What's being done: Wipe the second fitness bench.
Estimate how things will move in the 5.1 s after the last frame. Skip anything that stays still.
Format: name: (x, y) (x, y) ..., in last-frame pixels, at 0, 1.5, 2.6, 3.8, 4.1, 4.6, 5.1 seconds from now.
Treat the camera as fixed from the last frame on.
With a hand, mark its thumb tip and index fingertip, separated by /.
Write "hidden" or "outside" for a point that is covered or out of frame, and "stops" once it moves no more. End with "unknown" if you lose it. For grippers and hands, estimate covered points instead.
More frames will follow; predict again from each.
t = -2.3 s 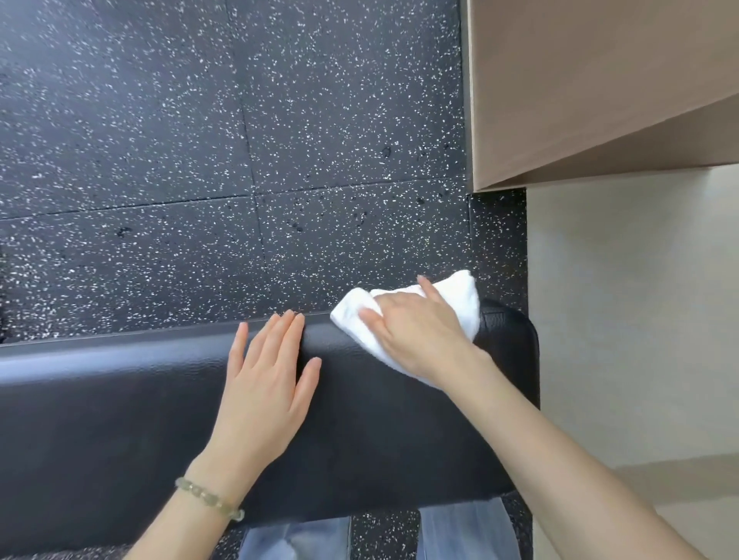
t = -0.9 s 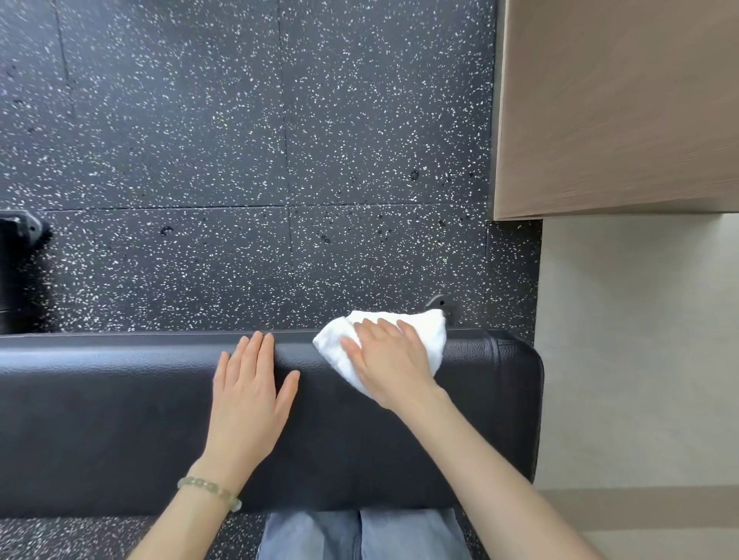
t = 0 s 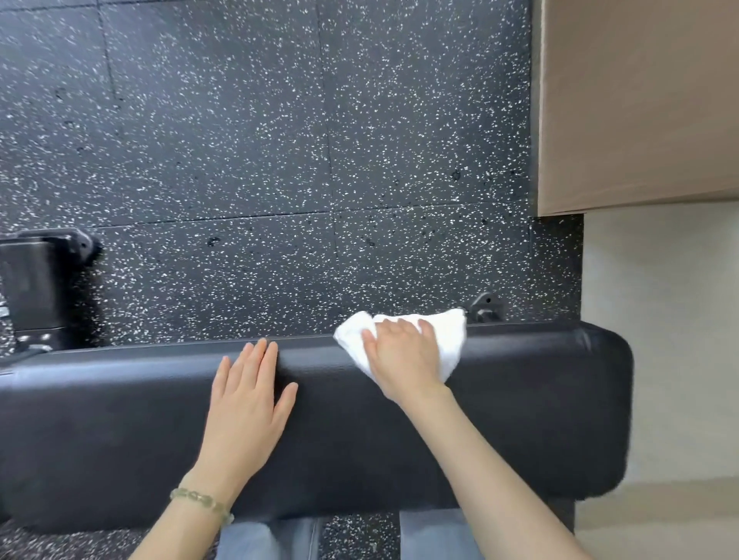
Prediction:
white tissue cloth: (402, 342) (356, 349) (287, 353) (22, 369) (42, 368) outside (9, 377)
left hand: (291, 377)/(267, 355) (170, 437)/(140, 372) (162, 451)/(126, 377) outside outside outside outside
right hand: (369, 326)/(377, 329) (329, 326)/(346, 354) (257, 332)/(281, 353) outside/(26, 362) (6, 345)/(45, 356) outside outside/(15, 378)

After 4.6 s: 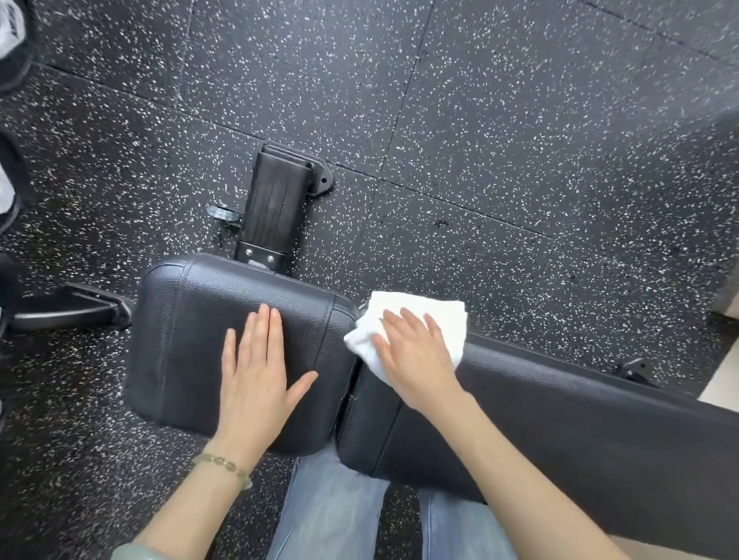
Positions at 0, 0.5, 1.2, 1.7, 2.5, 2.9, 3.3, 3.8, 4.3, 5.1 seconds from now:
white tissue cloth: (409, 329) (406, 335) (405, 336) (341, 320) (271, 291) (206, 276) (175, 266) (152, 277) (137, 318) (199, 283)
left hand: (311, 367)/(267, 313) (312, 378)/(270, 313) (312, 380)/(271, 317) (233, 353)/(197, 297) (198, 350)/(176, 299) (186, 367)/(160, 321) (171, 384)/(144, 348) (179, 391)/(149, 363) (179, 415)/(153, 394) (198, 420)/(163, 398)
right hand: (376, 334)/(379, 323) (377, 326)/(387, 331) (373, 344)/(375, 333) (319, 297)/(323, 300) (241, 265)/(256, 262) (168, 258)/(188, 252) (133, 283)/(169, 283) (126, 304)/(168, 302) (103, 348)/(146, 334) (169, 283)/(200, 249)

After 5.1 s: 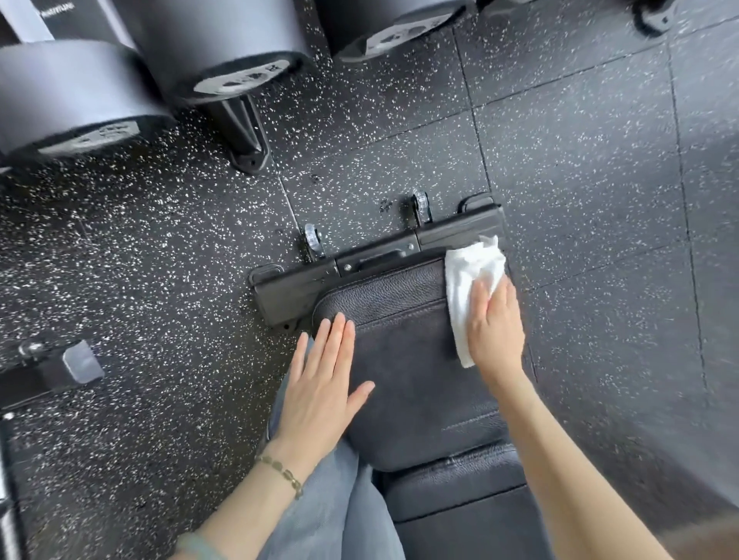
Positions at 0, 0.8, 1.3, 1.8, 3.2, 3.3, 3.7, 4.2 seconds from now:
white tissue cloth: (475, 294) (418, 384) (349, 319) (492, 375) (403, 439) (390, 469) outside hidden
left hand: (368, 379)/(343, 326) (332, 387)/(327, 332) (288, 389)/(272, 334) (338, 402)/(342, 349) (325, 435)/(349, 384) (323, 460)/(348, 404) outside unknown
right hand: (478, 283)/(489, 269) (390, 413)/(386, 379) (305, 348)/(320, 301) (489, 373)/(507, 341) (391, 452)/(398, 435) (376, 488)/(386, 466) outside unknown

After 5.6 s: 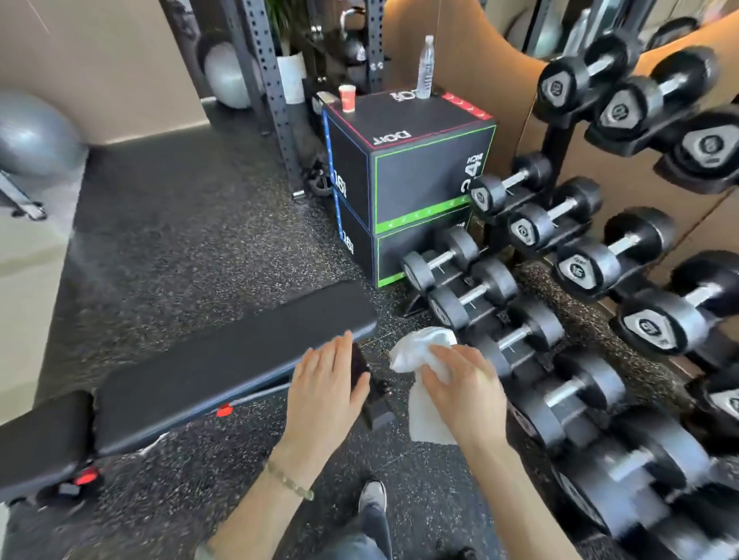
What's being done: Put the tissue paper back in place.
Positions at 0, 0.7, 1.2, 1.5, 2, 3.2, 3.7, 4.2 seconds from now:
white tissue cloth: (426, 376) (424, 236) (434, 171) (417, 155) (381, 121) (349, 105) (362, 110) (362, 125)
left hand: (364, 370)/(342, 337) (384, 236)/(368, 217) (403, 177)/(385, 173) (390, 158)/(373, 154) (363, 122)/(350, 119) (327, 94)/(327, 93) (348, 98)/(352, 99) (347, 101)/(353, 102)
right hand: (427, 375)/(428, 355) (425, 234)/(426, 222) (435, 165)/(432, 164) (417, 152)/(416, 145) (382, 117)/(381, 115) (349, 107)/(352, 99) (362, 112)/(366, 106) (357, 126)/(366, 124)

